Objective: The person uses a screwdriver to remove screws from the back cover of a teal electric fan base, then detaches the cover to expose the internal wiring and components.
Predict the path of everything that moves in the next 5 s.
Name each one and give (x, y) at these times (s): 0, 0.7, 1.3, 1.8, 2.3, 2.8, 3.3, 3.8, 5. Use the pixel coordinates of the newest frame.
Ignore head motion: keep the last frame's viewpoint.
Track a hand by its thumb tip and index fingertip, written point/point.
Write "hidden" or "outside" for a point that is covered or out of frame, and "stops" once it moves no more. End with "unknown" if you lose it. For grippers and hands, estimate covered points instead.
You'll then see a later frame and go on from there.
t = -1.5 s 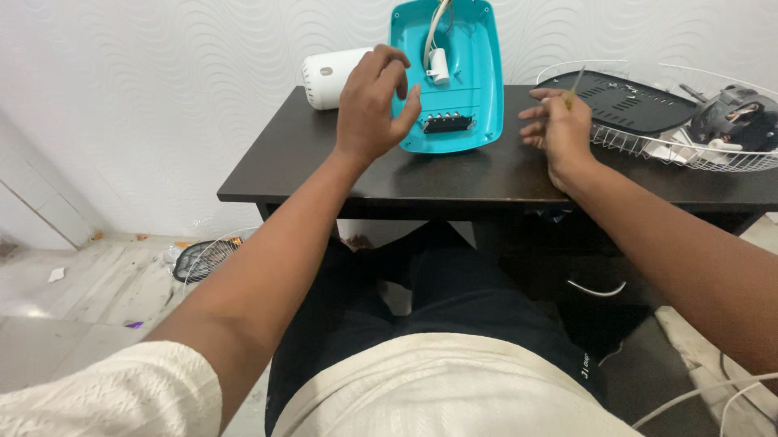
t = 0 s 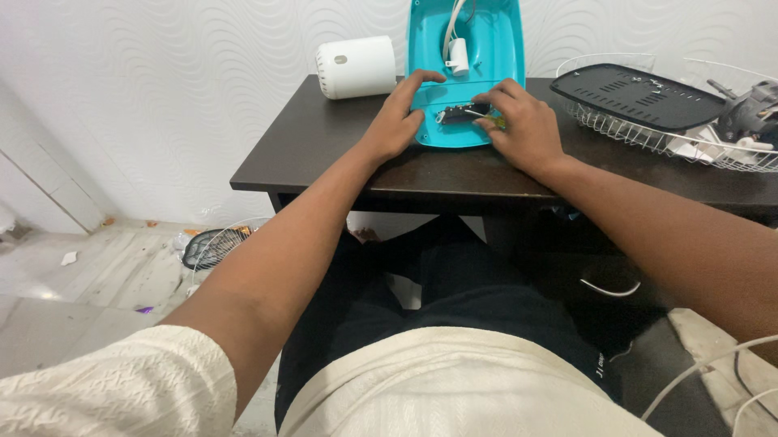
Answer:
yellow-handled screwdriver: (492, 119) (492, 118) (488, 125) (488, 121) (486, 120) (488, 120) (502, 113) (500, 111) (511, 108)
left hand: (417, 117)/(441, 80) (433, 132)/(435, 108) (436, 128)/(434, 110) (434, 124)/(434, 115) (436, 123)/(433, 116) (436, 121)/(436, 112) (438, 122)/(433, 111) (460, 128)/(452, 107) (459, 125)/(447, 102)
right hand: (477, 126)/(478, 103) (478, 123)/(481, 101) (483, 126)/(482, 101) (480, 125)/(477, 99) (478, 125)/(480, 101) (479, 124)/(476, 99) (496, 119)/(496, 101) (486, 122)/(492, 106) (491, 119)/(495, 108)

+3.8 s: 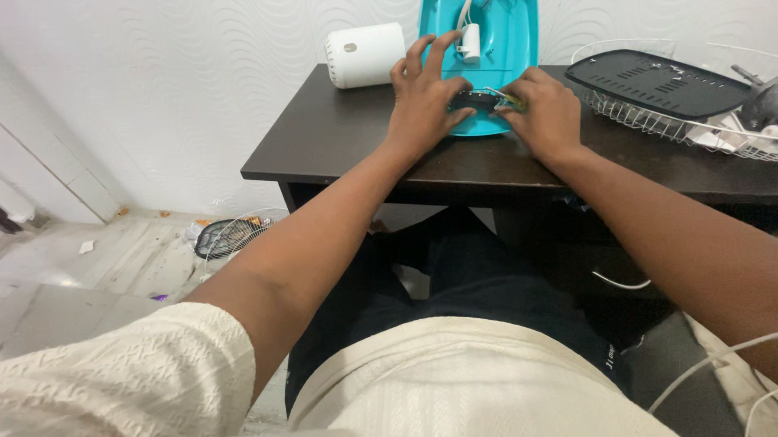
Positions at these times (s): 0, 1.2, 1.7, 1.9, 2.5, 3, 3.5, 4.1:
left hand: (471, 119)/(463, 98) (471, 116)/(459, 92) (472, 113)/(458, 91) (472, 113)/(460, 91) (429, 74)/(417, 56) (454, 95)/(427, 66) (459, 98)/(435, 66) (465, 112)/(446, 66)

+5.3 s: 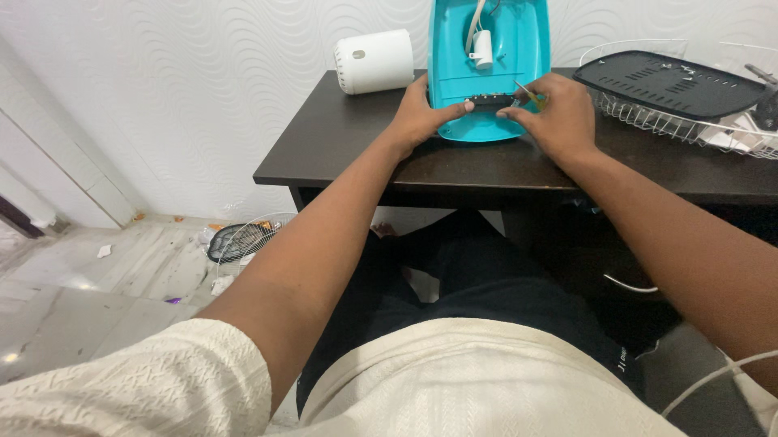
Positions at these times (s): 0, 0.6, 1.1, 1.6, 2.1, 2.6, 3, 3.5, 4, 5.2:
yellow-handled screwdriver: (534, 97) (536, 97) (536, 98) (532, 104) (529, 106) (519, 111) (515, 113) (515, 113) (524, 110) (694, 57)
left hand: (471, 110)/(453, 82) (471, 111)/(452, 82) (471, 111)/(452, 82) (471, 116)/(452, 82) (470, 116)/(452, 81) (470, 116)/(454, 81) (471, 117)/(456, 81) (479, 100)/(455, 78) (489, 99)/(445, 77) (486, 100)/(445, 80)
right hand: (500, 117)/(522, 100) (510, 111)/(516, 95) (510, 112)/(517, 95) (509, 114)/(519, 97) (512, 115)/(510, 81) (498, 119)/(496, 94) (501, 118)/(491, 101) (502, 117)/(490, 102) (506, 116)/(497, 97) (685, 82)/(694, 73)

